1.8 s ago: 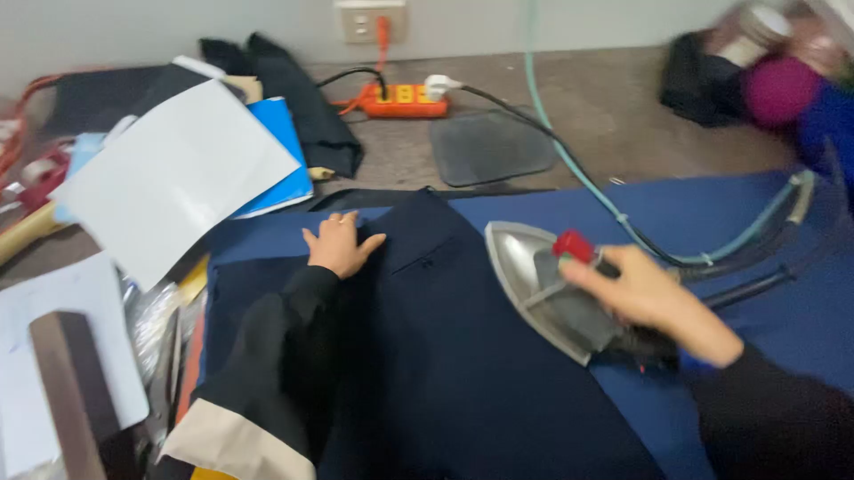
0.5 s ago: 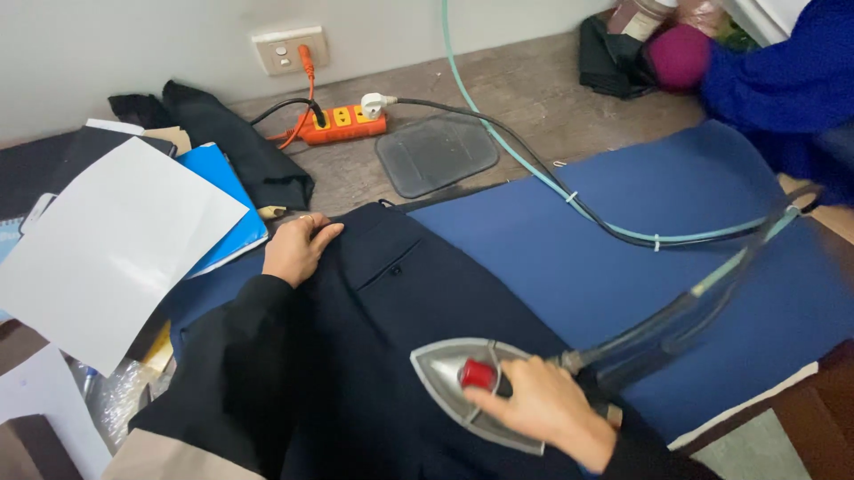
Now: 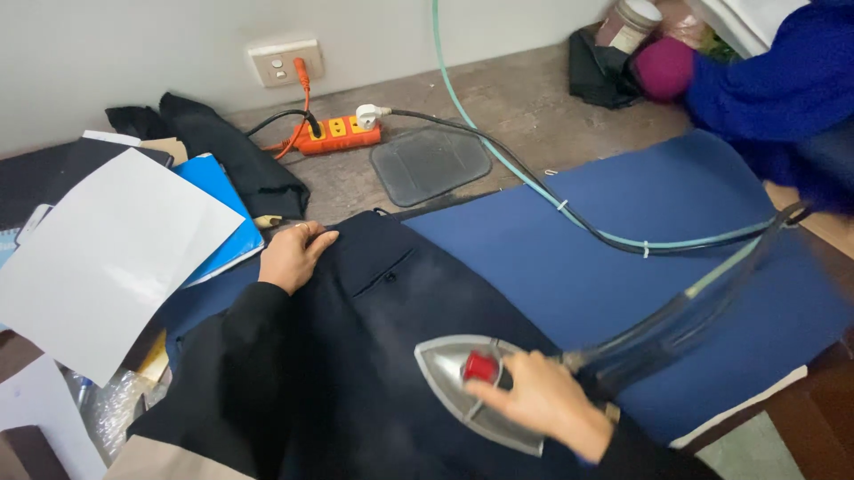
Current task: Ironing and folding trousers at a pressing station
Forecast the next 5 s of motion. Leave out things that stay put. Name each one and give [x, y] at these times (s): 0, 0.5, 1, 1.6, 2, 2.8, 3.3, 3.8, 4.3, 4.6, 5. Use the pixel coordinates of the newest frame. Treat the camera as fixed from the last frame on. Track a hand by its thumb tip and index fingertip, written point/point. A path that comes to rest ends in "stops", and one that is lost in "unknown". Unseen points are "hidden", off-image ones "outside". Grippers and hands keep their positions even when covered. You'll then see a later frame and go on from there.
steam iron with red knob: [491, 389] [493, 323] [523, 435] outside outside outside outside outside outside outside outside
left hand: [335, 234]/[328, 240] [336, 233]/[326, 238] [314, 277]/[284, 279] [278, 291]/[261, 272] [282, 273]/[281, 260] [270, 275]/[276, 257] [269, 273]/[271, 263] [231, 312]/[217, 325] [221, 290]/[188, 304] [227, 285]/[227, 270] [282, 276]/[275, 257]
right hand: [466, 387]/[506, 389] [474, 295]/[502, 319] [497, 406]/[519, 410] outside outside [311, 455]/outside outside outside outside outside outside

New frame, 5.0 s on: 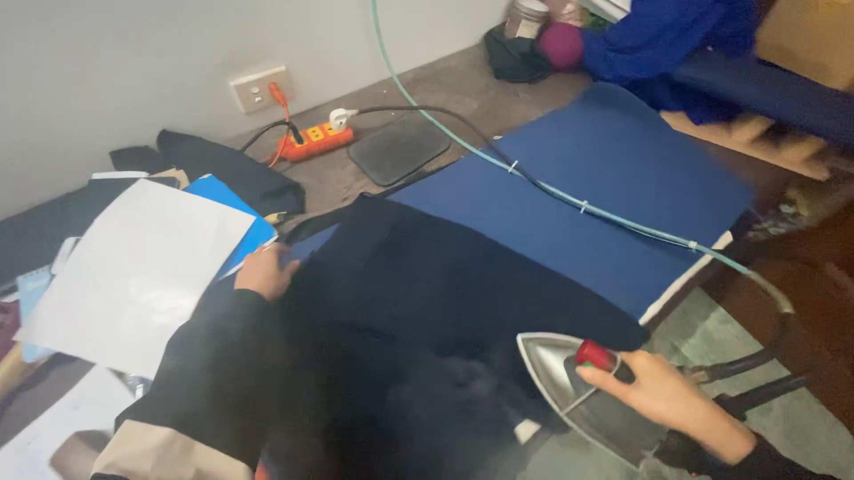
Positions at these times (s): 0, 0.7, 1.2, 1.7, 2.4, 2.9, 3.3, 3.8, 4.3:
steam iron with red knob: [600, 400] [525, 221] [578, 264] [647, 239] [414, 167] [420, 154] stops
dark navy trousers: [427, 333] [424, 274] [474, 281] [531, 408] [504, 397] [625, 448] outside hidden hidden
left hand: [298, 263]/[286, 250] [342, 171]/[331, 188] [335, 154]/[329, 172] [246, 277]/[256, 297] [416, 387]/[406, 447] [651, 422]/outside unknown
right hand: [582, 371]/[601, 392] [508, 219]/[528, 217] [561, 264]/[581, 259] [641, 221]/[644, 226] [390, 148]/[410, 152] [382, 246]/[341, 218] outside/[426, 472] unknown

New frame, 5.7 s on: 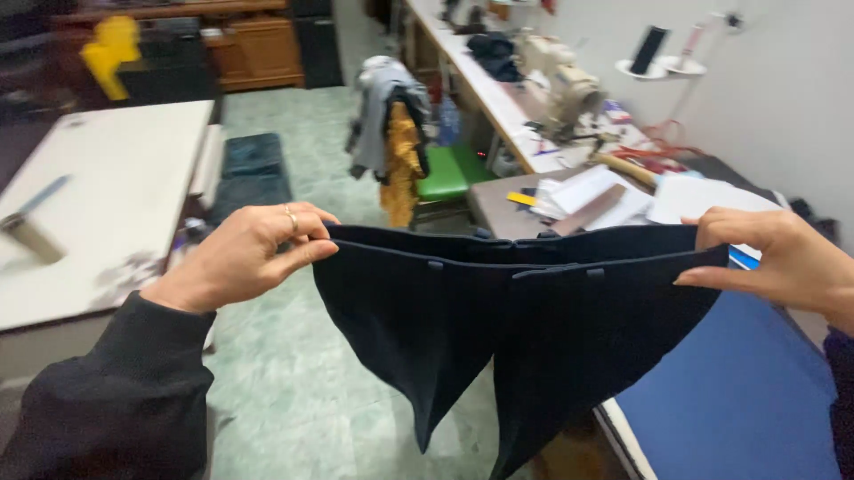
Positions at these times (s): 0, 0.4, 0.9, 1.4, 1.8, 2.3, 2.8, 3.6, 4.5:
dark navy trousers: [500, 320] [558, 259] [550, 363] [846, 138] [820, 277] [797, 260] [797, 260] [756, 328] [721, 356]
left hand: [331, 252]/[318, 254] [427, 247]/[414, 220] [441, 273]/[443, 264] [709, 109]/[714, 66] [713, 215]/[723, 221] [675, 280]/[687, 268] [710, 284]/[714, 283] [748, 298]/[750, 287] [737, 300]/[734, 291]
right hand: [682, 283]/[717, 270] [777, 359]/[814, 348] outside outside outside [783, 358]/[783, 359] [608, 367]/[618, 383] [616, 368]/[617, 374] [651, 344]/[645, 340]

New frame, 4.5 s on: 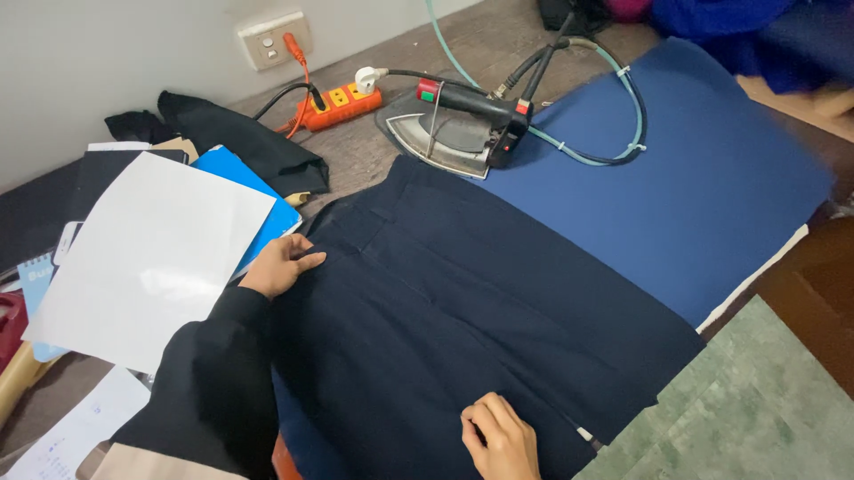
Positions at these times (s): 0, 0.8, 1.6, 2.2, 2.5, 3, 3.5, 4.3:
left hand: [325, 255]/[310, 256] [350, 300]/[360, 290] [329, 258]/[312, 252] [332, 259]/[319, 254] [334, 260]/[332, 260] [396, 341]/[341, 266] [402, 347]/[340, 267] [402, 349]/[337, 266]
right hand: [469, 410]/[469, 424] [462, 412]/[449, 386] [464, 420]/[437, 387] [466, 422]/[435, 388] [468, 430]/[438, 391] [460, 440]/[443, 401] unknown

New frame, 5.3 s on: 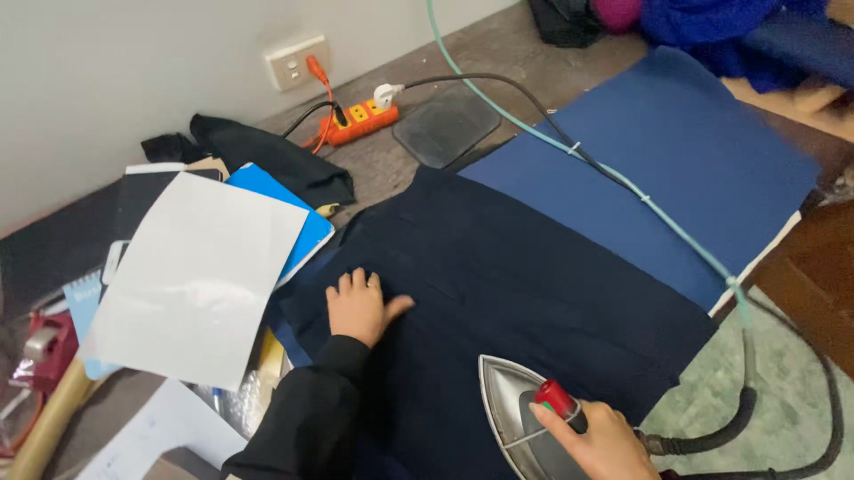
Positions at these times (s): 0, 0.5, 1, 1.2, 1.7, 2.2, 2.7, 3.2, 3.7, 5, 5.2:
steam iron with red knob: [544, 427] [486, 400] [436, 365] [483, 402] [693, 338] [573, 189] [580, 120] [605, 178] [611, 171] stops
dark navy trousers: [500, 313] [500, 313] [500, 313] [500, 313] [500, 313] [500, 313] [500, 313] [500, 313] [500, 313] [513, 254] [511, 251]
left hand: [409, 304]/[369, 275] [367, 264]/[352, 259] [364, 261]/[348, 258] [364, 259]/[346, 258] [359, 265]/[344, 260] [364, 296]/[335, 275] [337, 332]/[310, 317] [383, 264]/[363, 246] [386, 247]/[369, 234] [402, 211]/[387, 215] [402, 211]/[388, 215]
right hand: [534, 409]/[556, 442] [473, 378]/[500, 407] [410, 341]/[438, 345] [474, 402]/[504, 404] [707, 325]/[720, 341] [561, 159]/[590, 178] [568, 97]/[586, 104] [593, 147]/[615, 157] [578, 221]/[575, 212] [545, 304]/[573, 313] [563, 315]/[591, 320]

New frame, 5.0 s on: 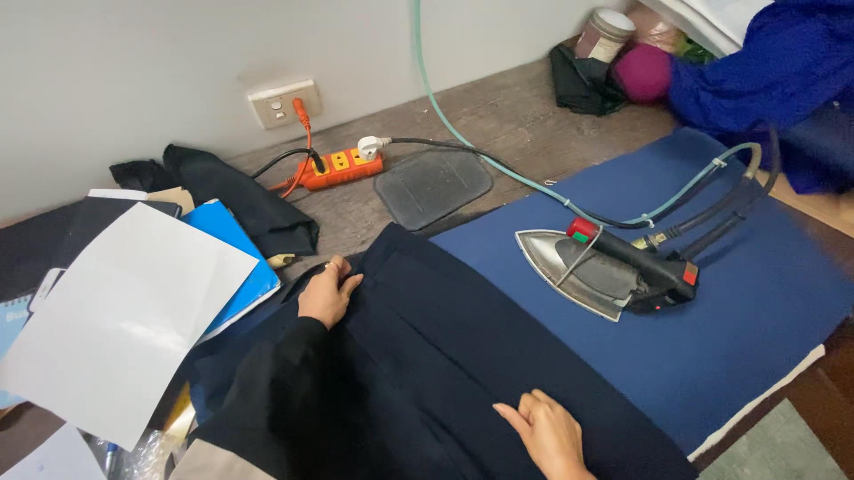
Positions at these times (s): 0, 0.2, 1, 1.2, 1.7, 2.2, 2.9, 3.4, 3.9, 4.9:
steam iron with red knob: [600, 271] [600, 271] [600, 271] [600, 271] [588, 273] [512, 397] [518, 370] [469, 203] [471, 202] hidden
dark navy trousers: [447, 367] [449, 361] [423, 345] [423, 345] [423, 345] [423, 345] [423, 345] [423, 345] [340, 336] outside
left hand: [361, 276]/[345, 278] [361, 276]/[347, 277] [362, 276]/[346, 280] [362, 276]/[346, 282] [361, 277]/[346, 281] [361, 276]/[346, 279] [360, 276]/[346, 280] [352, 282]/[340, 284] [284, 369]/[270, 347] outside
right hand: [499, 409]/[529, 426] [519, 424]/[549, 439] [467, 411]/[468, 361] [558, 302]/[578, 260] [570, 248]/[600, 267] [500, 399]/[529, 415] [499, 351]/[524, 356] [437, 167]/[471, 183] [401, 260]/[363, 248] outside

